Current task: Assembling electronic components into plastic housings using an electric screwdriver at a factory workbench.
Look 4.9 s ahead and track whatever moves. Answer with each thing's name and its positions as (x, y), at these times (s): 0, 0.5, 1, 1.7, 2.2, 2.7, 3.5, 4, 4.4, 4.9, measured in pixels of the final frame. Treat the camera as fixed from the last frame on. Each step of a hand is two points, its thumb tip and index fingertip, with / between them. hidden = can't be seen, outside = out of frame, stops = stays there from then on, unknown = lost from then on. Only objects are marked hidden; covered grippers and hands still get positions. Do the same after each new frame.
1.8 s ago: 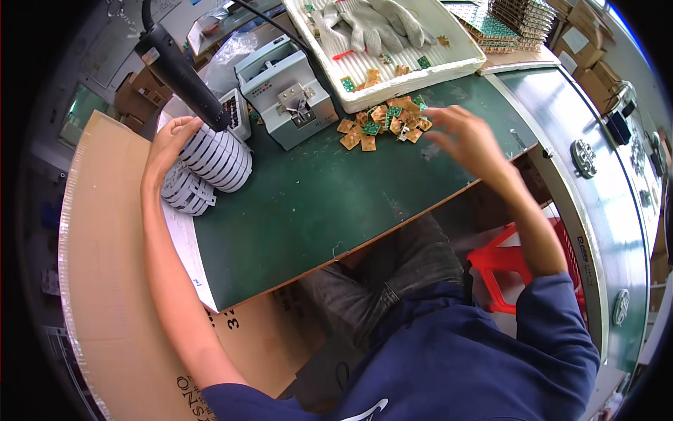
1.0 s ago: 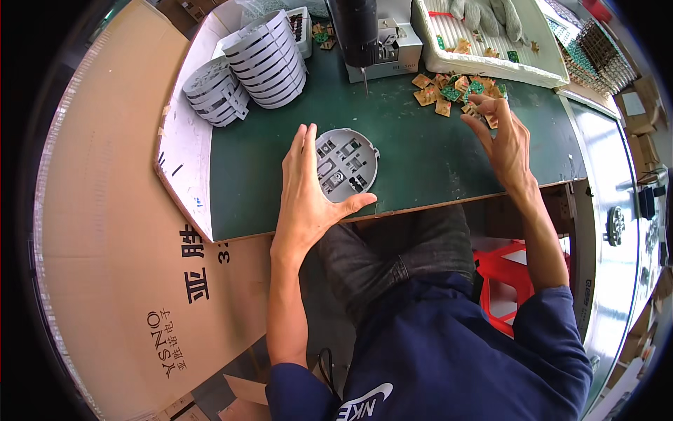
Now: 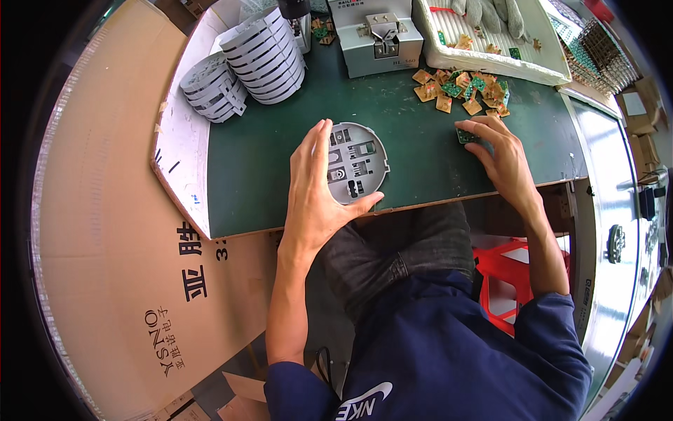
round gray plastic housing: (351, 163) (312, 158) (324, 155) (274, 362) hidden hidden hidden hidden hidden hidden
round gray plastic housing: (251, 26) (251, 26) (251, 26) (251, 26) (251, 26) (249, 27) (262, 136) (280, 142) (296, 319) hidden
small green and tan circuit board: (466, 135) (449, 121) (451, 122) (465, 111) (456, 121) (454, 126) (457, 123) (455, 126) (468, 119) (470, 115)
left hand: (375, 193)/(327, 121) (247, 163)/(318, 119) (262, 158)/(330, 119) (264, 380)/(262, 354) (225, 392)/(226, 368) (272, 23)/(242, 16) (200, 139)/(274, 97) (219, 146)/(294, 103) (265, 333)/(291, 298) outside/(250, 401)
right hand: (470, 144)/(459, 120) (450, 135)/(448, 111) (450, 137)/(449, 112) (471, 119)/(466, 97) (459, 131)/(454, 109) (456, 139)/(454, 114) (457, 137)/(454, 112) (455, 141)/(453, 115) (471, 130)/(470, 106) (471, 127)/(469, 104)

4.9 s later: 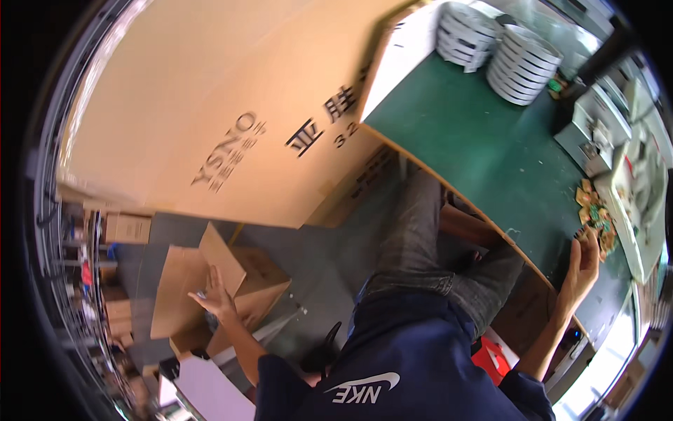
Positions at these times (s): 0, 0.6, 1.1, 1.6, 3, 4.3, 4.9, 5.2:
round gray plastic housing: (531, 46) (523, 37) (496, 28) (494, 133) (547, 190) (539, 194) (536, 189) (534, 189)
small green and tan circuit board: (580, 236) (574, 233) (575, 236) (573, 233) (558, 213) (551, 173) (538, 169) (537, 170)
left hand: (191, 291)/(206, 269) (544, 61)/(519, 19) outside/(509, 16) (474, 87)/(520, 121) (551, 227)/(557, 202) (539, 229)/(533, 154) (534, 221)/(531, 163) (532, 221)/(530, 164)
right hand: (575, 243)/(586, 228) (566, 240)/(577, 225) (566, 244)/(579, 229) (565, 241)/(578, 225) (561, 234)/(567, 202) (551, 185)/(556, 164) (540, 176)/(542, 156) (542, 180)/(543, 170)

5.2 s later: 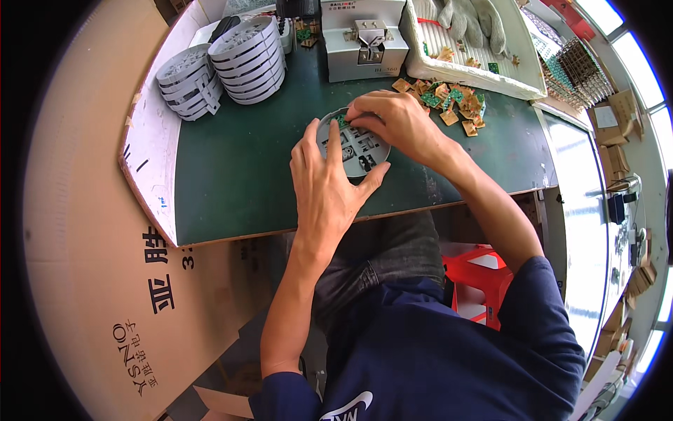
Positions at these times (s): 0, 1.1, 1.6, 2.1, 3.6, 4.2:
round gray plastic housing: (353, 142) (362, 146) (365, 144) (364, 145) (429, 154) (577, 222)
small green and tan circuit board: (343, 122) (351, 125) (351, 125) (351, 125) (361, 118) hidden
black electric screwdriver: (298, 7) outside (389, 36) (372, 46) outside outside
left hand: (380, 167)/(332, 125) (384, 179)/(336, 129) (381, 176)/(340, 125) (384, 177)/(339, 127) (395, 192)/(349, 115) (262, 41)/(239, 30)
right hand: (357, 125)/(351, 115) outside outside (334, 7)/(338, 9) (382, 100)/(356, 87) (577, 217)/(587, 210)

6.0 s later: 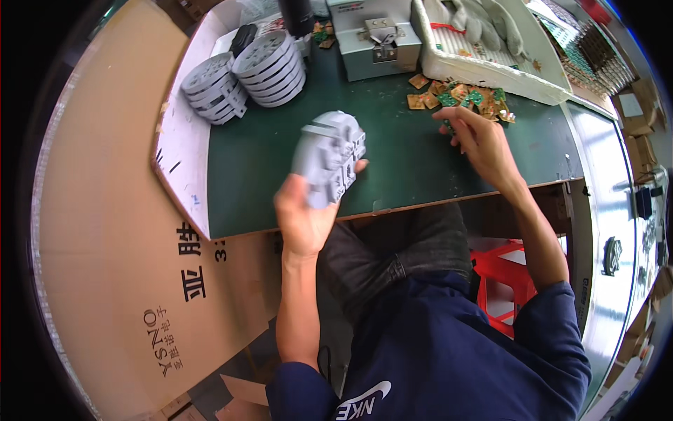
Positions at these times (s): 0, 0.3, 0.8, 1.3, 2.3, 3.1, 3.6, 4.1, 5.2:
round gray plastic housing: (329, 159) (310, 159) (336, 152) (378, 153) (365, 147) (371, 154) (373, 151) (371, 153) hidden
small green and tan circuit board: (449, 126) (438, 132) (435, 132) (431, 123) (418, 147) (360, 129) stops
black electric screwdriver: (297, 16) (297, 16) (297, 16) (297, 16) (297, 16) (297, 16) (297, 16) outside (367, 50)
left hand: (308, 172)/(333, 123) (243, 174)/(312, 116) (315, 170)/(334, 124) (405, 158)/(387, 121) (405, 162)/(397, 146) (401, 173)/(353, 130) (400, 175)/(359, 135) (396, 177)/(352, 135) unknown
right hand: (452, 121)/(439, 115) (444, 136)/(435, 121) (440, 140)/(427, 119) (435, 140)/(425, 113) (422, 153)/(400, 128) (374, 136)/(360, 114) outside outside (316, 29)/(333, 35)

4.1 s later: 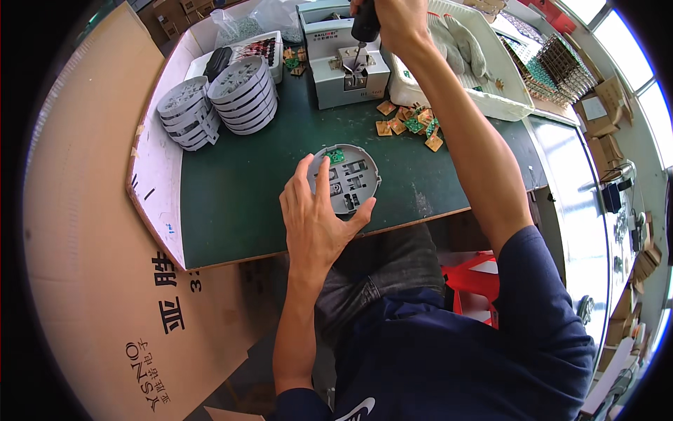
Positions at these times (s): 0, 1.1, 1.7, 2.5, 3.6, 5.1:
round gray plastic housing: (343, 179) hidden (340, 180) (588, 277) stops
round gray plastic housing: (238, 79) (238, 79) (238, 79) (226, 56) (320, 177) (250, 408)
black electric screwdriver: (368, 18) (340, 81) (325, 81) (284, 19) stops
right hand: outside (298, 58)/(312, 64) (279, 72)/(299, 74) (346, 201)/(339, 134) (476, 146)/(474, 130) (431, 141)/(422, 136)

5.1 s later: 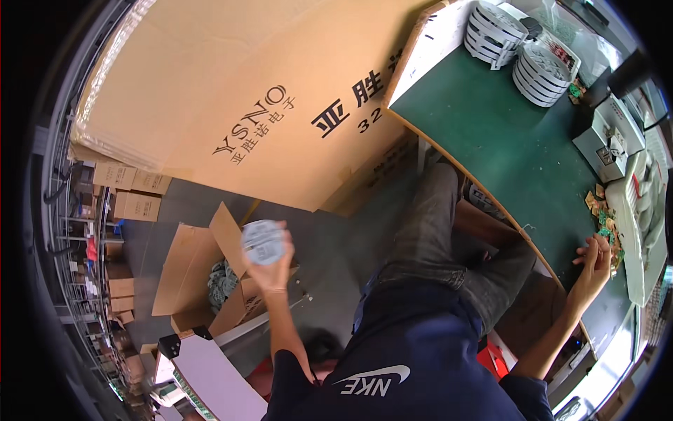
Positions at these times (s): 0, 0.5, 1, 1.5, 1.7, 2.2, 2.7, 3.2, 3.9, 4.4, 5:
round gray plastic housing: (500, 20) (500, 20) (487, 20) outside (498, 25) (521, 116) (557, 192) stops
small green and tan circuit board: hidden hidden hidden hidden hidden (587, 238) (591, 238) (577, 225) (573, 232) (572, 228) (581, 198)
left hand: (240, 249)/(260, 226) (253, 221)/(289, 204) (505, 44)/(485, 12) (516, 17)/outside outside/(513, 13) (507, 76)/(540, 109) (560, 227)/(574, 182) (567, 234)/(583, 212) (562, 228)/(570, 223) (561, 227)/(569, 221) (556, 218)/(563, 159)
right hand: (595, 241)/(592, 232) (594, 240)/(592, 226) (587, 238)/(592, 222) (589, 238)/(590, 223) (592, 240)/(596, 222) (588, 242)/(598, 219) (582, 241)/(595, 225) (585, 237)/(575, 208) (571, 241)/(570, 218) (564, 236)/(574, 216) (574, 208)/(587, 194)

